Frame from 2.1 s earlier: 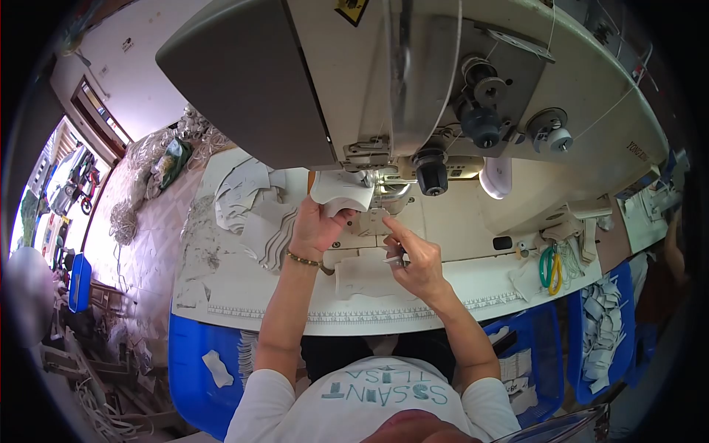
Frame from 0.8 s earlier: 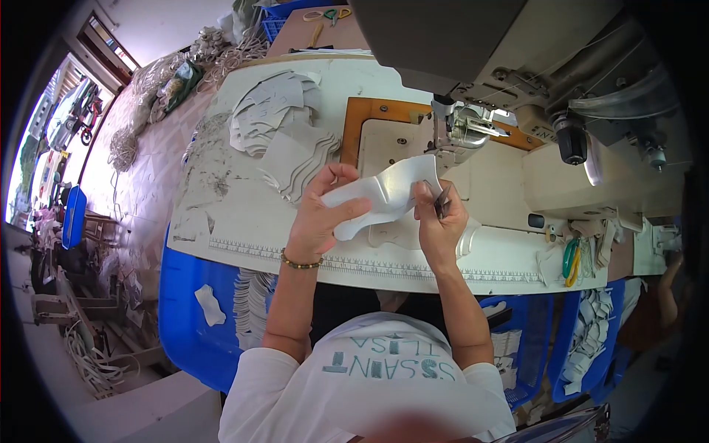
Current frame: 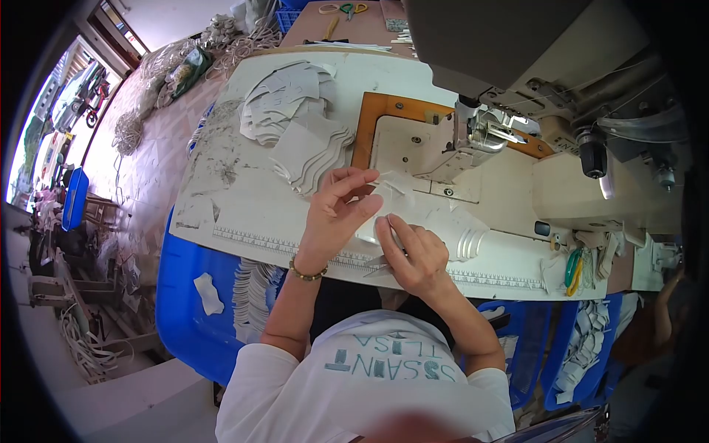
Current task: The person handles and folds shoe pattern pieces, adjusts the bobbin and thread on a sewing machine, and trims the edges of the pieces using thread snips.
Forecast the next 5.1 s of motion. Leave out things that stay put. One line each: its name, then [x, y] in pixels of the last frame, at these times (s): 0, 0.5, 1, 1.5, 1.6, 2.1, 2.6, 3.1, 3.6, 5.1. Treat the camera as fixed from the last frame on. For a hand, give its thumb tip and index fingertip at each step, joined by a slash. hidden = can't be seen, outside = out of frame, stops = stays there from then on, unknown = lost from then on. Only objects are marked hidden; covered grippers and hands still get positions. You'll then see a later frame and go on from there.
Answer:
thread snips: [398, 243] [440, 232] [411, 223] [413, 231] [413, 231] [400, 228] [392, 230] [459, 223] [390, 234] [467, 225]
white shoe pattern piece pair: [382, 210] [382, 216] [374, 227] [370, 239] [370, 239] [370, 239] [360, 218] [325, 208] [338, 217] hidden
left hand: [368, 198]/[370, 173] [360, 202]/[349, 171] [367, 217]/[360, 186] [368, 226]/[367, 190] [368, 226]/[368, 190] [367, 224]/[369, 188] [353, 223]/[351, 183] [323, 218]/[320, 181] [327, 212]/[319, 177] [331, 169]/[329, 152]
right hand: [392, 240]/[386, 220] [431, 247]/[434, 218] [406, 234]/[411, 214] [408, 242]/[413, 220] [407, 242]/[412, 221] [408, 242]/[402, 228] [406, 239]/[396, 228] [434, 226]/[426, 215] [369, 242]/[376, 226] [443, 219]/[444, 211]

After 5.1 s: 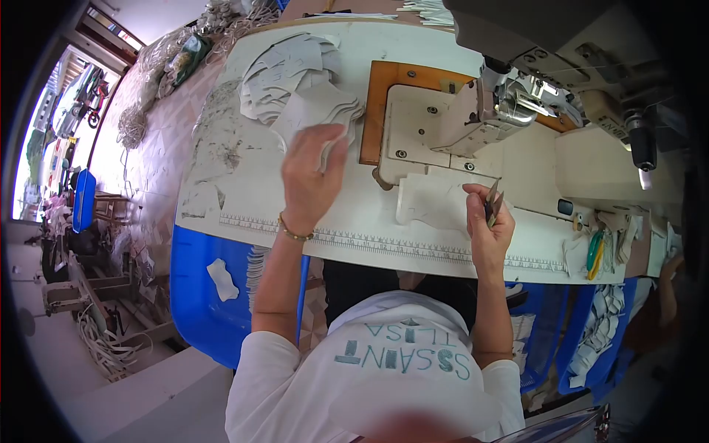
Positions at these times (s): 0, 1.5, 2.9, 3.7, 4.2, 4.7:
thread snips: [492, 205] [490, 203] [498, 194] [495, 156] [489, 164] [500, 150]
white shoe pattern piece pair: [434, 202] [448, 198] [454, 164] [460, 108] [462, 101] [464, 94]
left hand: [339, 146]/[336, 128] [433, 215]/[431, 175] [475, 138]/[472, 131] [481, 94]/[479, 80] [471, 105]/[464, 95] [468, 94]/[463, 85]
right hand: [466, 199]/[466, 189] [480, 215]/[489, 201] [478, 188]/[467, 188] [476, 134]/[462, 140] [472, 146]/[457, 150] [484, 134]/[467, 135]

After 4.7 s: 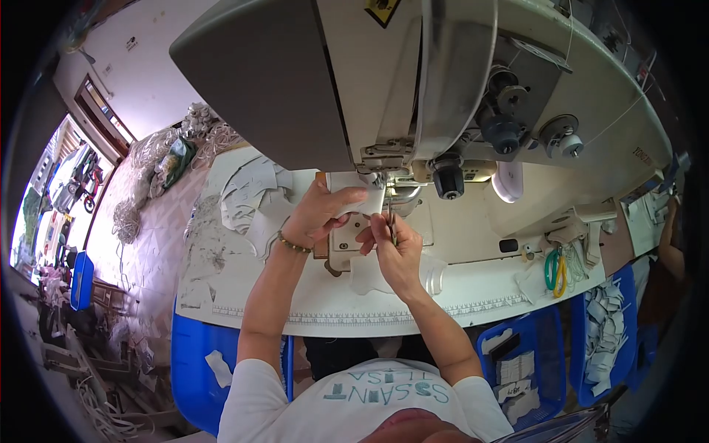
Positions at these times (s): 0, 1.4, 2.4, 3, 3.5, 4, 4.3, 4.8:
thread snips: [391, 226] [410, 265] [440, 256] [403, 251] [401, 251] [402, 225] [400, 224] [396, 232]
white shoe pattern piece pair: hidden [376, 272] [383, 283] [359, 259] [356, 250] [357, 211] [356, 209] [358, 199]
left hand: [361, 192]/[360, 186] [295, 247]/[289, 235] [373, 274]/[373, 269] [364, 244]/[361, 228] [365, 231]/[363, 225] [370, 190]/[371, 180] [368, 191]/[366, 177] [364, 202]/[361, 182]
right hand: [373, 219]/[365, 222] [407, 267]/[410, 255] [417, 264]/[419, 257] [380, 252]/[379, 241] [379, 250]/[377, 247] [375, 221]/[368, 221] [373, 219]/[366, 221] [370, 228]/[362, 236]

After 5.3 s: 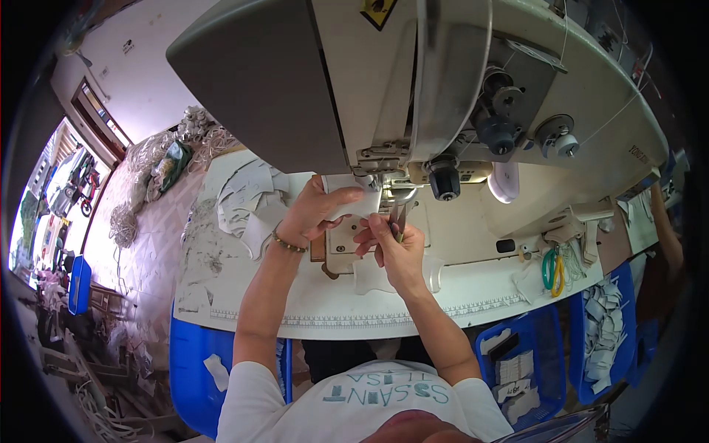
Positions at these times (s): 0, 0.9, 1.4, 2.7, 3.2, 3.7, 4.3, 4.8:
thread snips: [397, 224] [405, 251] [427, 255] [410, 278] [416, 266] [404, 266] [400, 238] [396, 231]
white shoe pattern piece pair: [353, 195] [298, 187] hidden hidden hidden hidden hidden hidden
white shoe pattern piece pair: hidden hidden hidden [373, 285] [365, 267] [357, 266] [352, 221] [352, 210]
left hand: [358, 193]/[358, 189] [282, 189]/[285, 162] [242, 227]/[238, 209] [348, 264]/[345, 263] [362, 254]/[360, 247] [364, 250]/[366, 240] [364, 198]/[366, 189] [365, 195]/[367, 183]
right hand: [374, 217]/[363, 226] [385, 250]/[376, 257] [406, 252]/[401, 256] [393, 277]/[403, 259] [386, 266]/[384, 253] [376, 260]/[377, 256] [370, 233]/[368, 236] [368, 222]/[365, 227]

